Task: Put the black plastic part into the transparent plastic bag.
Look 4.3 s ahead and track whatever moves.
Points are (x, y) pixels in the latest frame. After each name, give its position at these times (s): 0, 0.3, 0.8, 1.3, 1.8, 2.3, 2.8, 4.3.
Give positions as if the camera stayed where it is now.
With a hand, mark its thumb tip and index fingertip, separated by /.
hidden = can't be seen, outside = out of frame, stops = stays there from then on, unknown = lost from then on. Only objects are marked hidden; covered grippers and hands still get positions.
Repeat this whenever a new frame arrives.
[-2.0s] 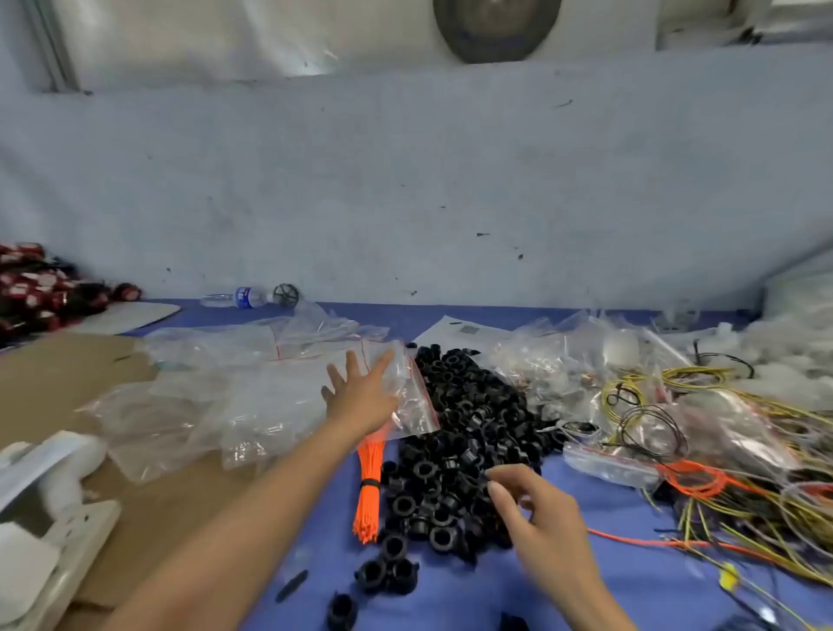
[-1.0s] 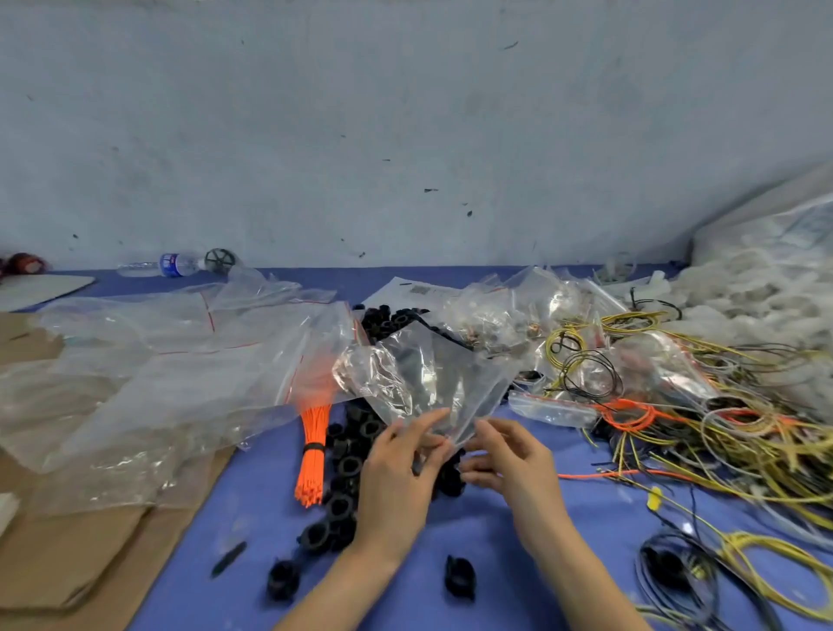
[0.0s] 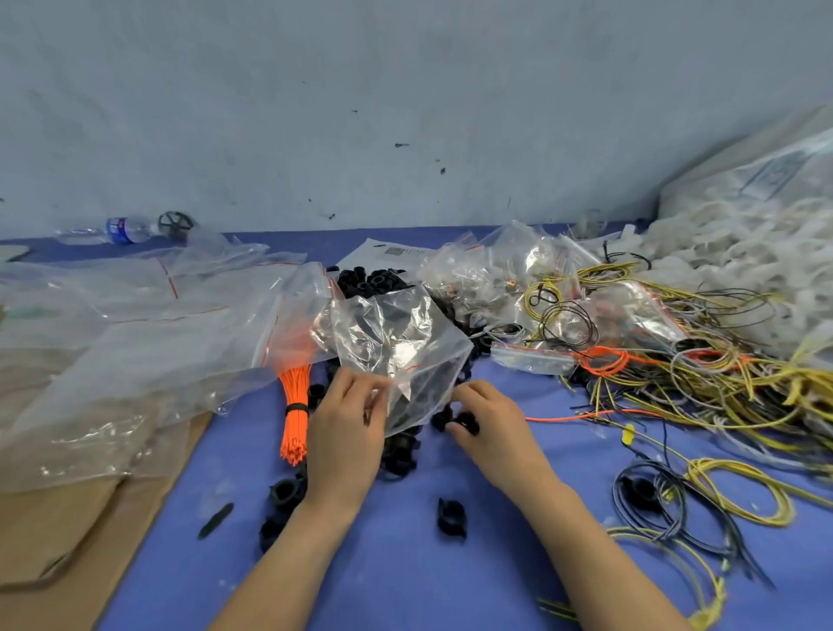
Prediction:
transparent zip bag with red seal: (397, 354) (395, 349) (401, 361) (411, 377) (422, 377) (418, 380) (419, 376) (413, 366)
black plastic ring part: (465, 422) (523, 343) (494, 397) (466, 448) (472, 466) (469, 468) (469, 468) (465, 460)
coiled yellow cable: (666, 579) (666, 579) (666, 579) (666, 579) (666, 579) (652, 597) (743, 493) (757, 232)
coiled black cable: (651, 503) (651, 503) (651, 503) (651, 503) (638, 491) (638, 577) (732, 505) (749, 244)
left hand: (385, 393)/(389, 392) (395, 389)/(398, 401) (417, 390)/(417, 407) (426, 401)/(434, 399) (439, 417)/(454, 400) (436, 417)/(451, 401) (439, 425)/(448, 400) (428, 425)/(457, 402)
right hand: (453, 421)/(444, 401) (504, 343)/(531, 334) (450, 427)/(434, 411) (609, 430)/(583, 426) (674, 483)/(645, 475) outside/(621, 609) (743, 467)/(747, 479) (736, 248)/(725, 239)

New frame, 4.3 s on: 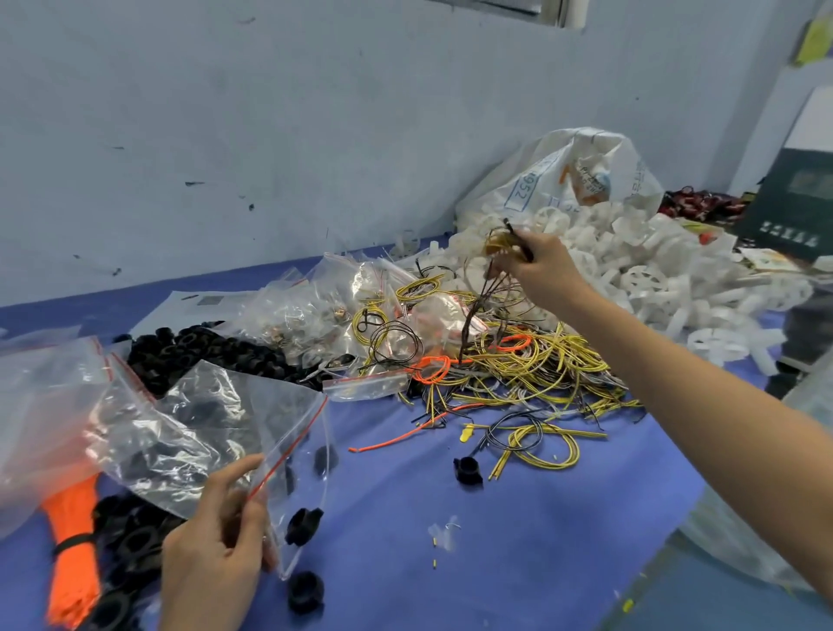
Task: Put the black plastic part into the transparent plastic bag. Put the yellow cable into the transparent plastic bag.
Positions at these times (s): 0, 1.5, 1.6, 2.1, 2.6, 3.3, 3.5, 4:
transparent zip bag with red seal: (221, 442) (221, 450) (218, 449) (221, 448) (221, 445) (216, 444) (263, 451) (263, 451)
black plastic ring part: (303, 526) (306, 530) (302, 528) (306, 527) (308, 528) (299, 515) (380, 480) hidden
coiled yellow cable: (501, 245) hidden hidden hidden hidden (456, 173) (405, 199) (316, 332)
coiled black cable: (501, 254) hidden hidden hidden hidden (455, 175) (418, 203) (362, 341)
orange cable: (404, 436) (404, 436) (404, 436) (404, 436) (392, 453) (479, 190) (413, 262) (310, 428)
thin white cable: hidden (428, 424) (428, 424) (428, 424) (404, 427) (477, 218) (484, 218) (377, 457)
left hand: (261, 499)/(280, 466) (269, 492)/(281, 462) (261, 495)/(276, 465) (271, 489)/(278, 464) (272, 493)/(278, 466) (266, 469)/(286, 415) (360, 457)/(394, 462) (267, 390)/(360, 387)
right hand: (495, 257)/(487, 251) (478, 379)/(474, 374) (480, 336)/(482, 336) (530, 74)/(531, 108) (412, 437)/(420, 428) (458, 146)/(470, 168) (411, 169)/(437, 193) (346, 344)/(332, 336)

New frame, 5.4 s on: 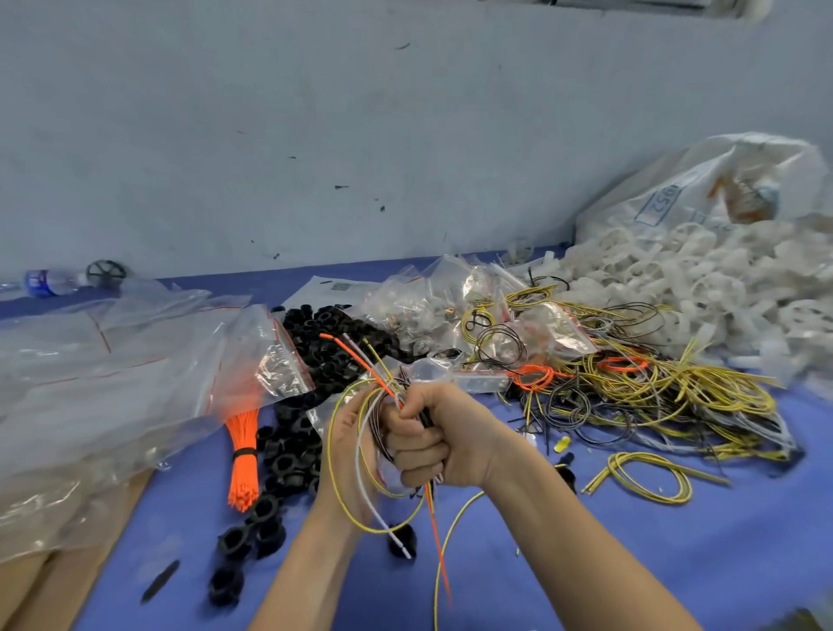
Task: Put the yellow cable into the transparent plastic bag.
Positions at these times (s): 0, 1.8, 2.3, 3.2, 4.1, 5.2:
transparent zip bag with red seal: (358, 416) (482, 402) (389, 397) (408, 395) (437, 444) (447, 413)
coiled yellow cable: (364, 462) (472, 455) (407, 443) (421, 454) (421, 490) hidden
orange cable: (410, 436) hidden (440, 444) (452, 445) hidden hidden
thin white cable: (364, 475) hidden (416, 486) (426, 501) (418, 520) hidden
small flat clear packet: (475, 380) hidden (454, 381) (499, 240) (501, 406) hidden
small clear packet of metal parts: hidden hidden hidden (559, 177) (495, 384) hidden
left hand: (394, 392)/(408, 437) (466, 455)/(435, 394) (371, 416)/(379, 417) (387, 415)/(398, 390) (446, 387)/(450, 336) (465, 429)/(509, 388)
right hand: (399, 417)/(414, 428) (485, 353)/(472, 362) (475, 386)/(471, 365) (533, 155)/(483, 171) (452, 392)/(466, 408) (437, 423)/(440, 422)

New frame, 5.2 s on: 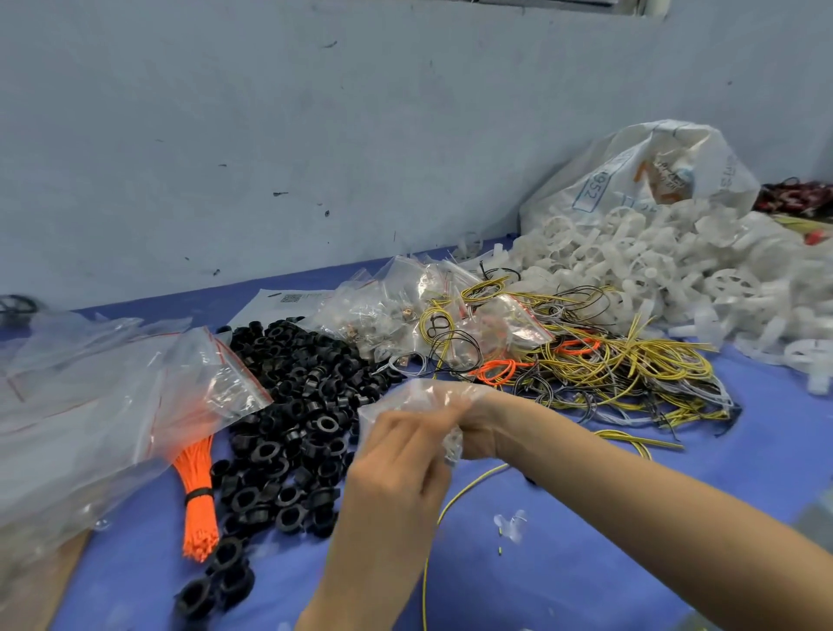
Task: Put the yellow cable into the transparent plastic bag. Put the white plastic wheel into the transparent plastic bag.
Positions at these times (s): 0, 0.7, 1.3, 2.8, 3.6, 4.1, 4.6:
transparent zip bag with red seal: (414, 423) (454, 422) (447, 420) (453, 368) (463, 360) (470, 356) (472, 385)
coiled yellow cable: hidden hidden hidden (481, 408) (485, 397) (485, 392) (474, 439)
orange cable: hidden hidden hidden (504, 399) (498, 387) (493, 377) (456, 443)
thin white cable: hidden hidden hidden (460, 382) (458, 373) (462, 365) hidden
white plastic wheel: hidden hidden hidden hidden hidden (634, 245) (456, 254)
white plastic wheel: hidden hidden hidden hidden hidden (660, 227) (558, 198)
left hand: (434, 437)/(474, 390) (416, 463)/(446, 446) (390, 383)/(422, 337) (406, 329)/(391, 336) (442, 344)/(426, 350) (439, 325)/(434, 326) (441, 313)/(449, 328)
right hand: (405, 432)/(408, 432) (419, 412)/(416, 416) (403, 398)/(396, 395) (590, 291)/(598, 291) (589, 291)/(598, 301) (645, 228)/(638, 234) (544, 198)/(503, 203)

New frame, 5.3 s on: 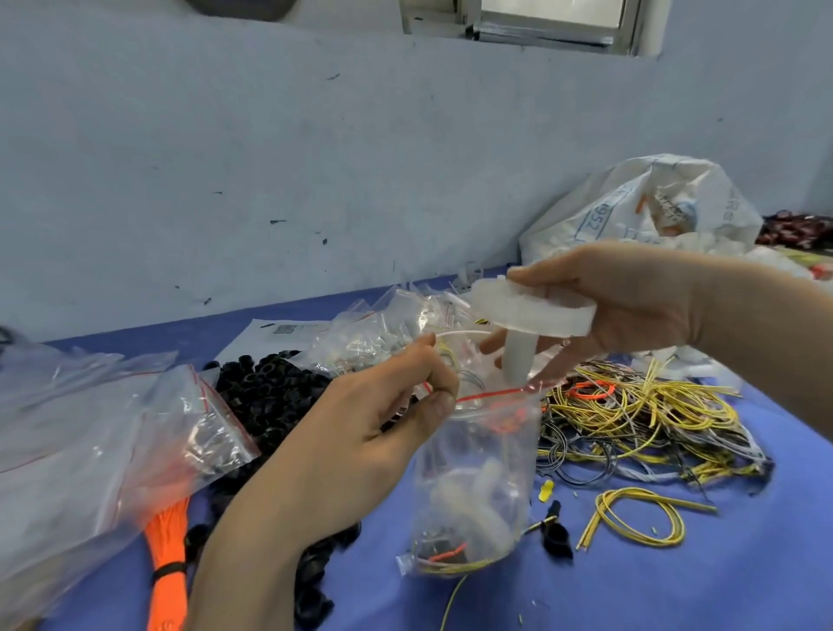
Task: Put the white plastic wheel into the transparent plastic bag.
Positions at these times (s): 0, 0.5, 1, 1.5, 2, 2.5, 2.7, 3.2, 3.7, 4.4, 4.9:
transparent zip bag with red seal: (475, 475) (478, 471) (477, 444) (481, 440) (493, 451) (491, 452) (490, 452) (489, 450) (483, 456) (464, 454) (468, 457)
black plastic ring part: (433, 548) (435, 543) (447, 531) (450, 523) (450, 524) (448, 525) (447, 524) (448, 523) (445, 526) (425, 527) (427, 530)
coiled yellow cable: (469, 559) (474, 554) (483, 534) (487, 526) (488, 531) (484, 532) (483, 531) (484, 530) (481, 531) (467, 532) (467, 538)
orange cable: (445, 553) (448, 550) (455, 531) (458, 523) (459, 527) (457, 529) (457, 528) (456, 527) (453, 529) (430, 531) (431, 533)
white plastic wheel: (471, 505) (472, 503) (473, 506) (477, 501) (475, 502) (472, 502) (471, 501) (472, 501) (466, 501) (448, 503) (449, 506)
white plastic wheel: (531, 312) (504, 361) (493, 457) (503, 456) (505, 459) (504, 459) (503, 459) (502, 457) (498, 458) (484, 462) (487, 464)
left hand: (454, 398)/(449, 409) (471, 397)/(469, 417) (418, 373)/(417, 379) (404, 377)/(418, 325) (444, 378)/(441, 384) (438, 387)/(431, 400) (439, 384)/(430, 398) (443, 377)/(434, 393) (444, 382)/(448, 394) (420, 373)/(412, 386) (421, 377)/(412, 390)
right hand: (505, 287)/(480, 316) (473, 322)/(461, 328) (516, 370)/(512, 365) (535, 352)/(522, 338) (441, 381)/(438, 376) (444, 384)/(438, 383) (440, 385)/(433, 384) (457, 375)/(457, 370) (450, 382)/(452, 378) (430, 372)/(432, 371) (431, 376)/(431, 376)

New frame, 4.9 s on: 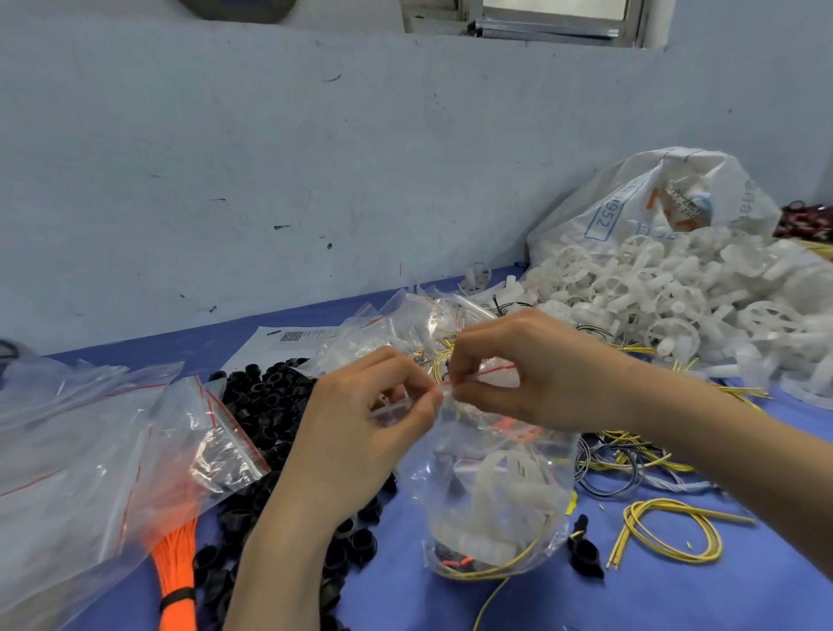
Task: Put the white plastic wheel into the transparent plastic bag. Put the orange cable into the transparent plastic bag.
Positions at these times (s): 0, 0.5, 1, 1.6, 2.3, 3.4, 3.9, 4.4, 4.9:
transparent zip bag with red seal: (495, 476) (493, 484) (481, 487) (475, 491) (473, 485) (461, 445) (467, 413) (361, 436) hidden
coiled yellow cable: (497, 567) (495, 572) (481, 581) (480, 582) (473, 579) (449, 501) (472, 461) (354, 466) hidden
coiled black cable: hidden hidden hidden hidden hidden (452, 513) (472, 473) hidden hidden
orange cable: (458, 562) (457, 571) (441, 575) (432, 574) (430, 575) (449, 549) (476, 499) (324, 530) hidden
white plastic wheel: (476, 531) (477, 538) (466, 542) (462, 546) (457, 540) hidden hidden hidden hidden
white plastic wheel: (515, 484) (512, 489) (503, 495) (496, 501) (492, 496) (472, 468) (475, 419) (347, 447) hidden
left hand: (440, 390)/(431, 404) (453, 403)/(432, 425) (436, 417)/(418, 435) (445, 416)/(438, 431) (412, 412)/(383, 437) (424, 422)/(450, 442) (461, 416)/(457, 413) (277, 465)/(293, 431) (221, 453)/(219, 435)
right hand: (450, 388)/(451, 388) (463, 401)/(509, 403) (471, 403)/(523, 415) (483, 392)/(519, 414) (497, 376)/(521, 406) (515, 397)/(458, 437) (502, 422)/(469, 415) (371, 415)/(365, 435) (318, 456)/(307, 458)

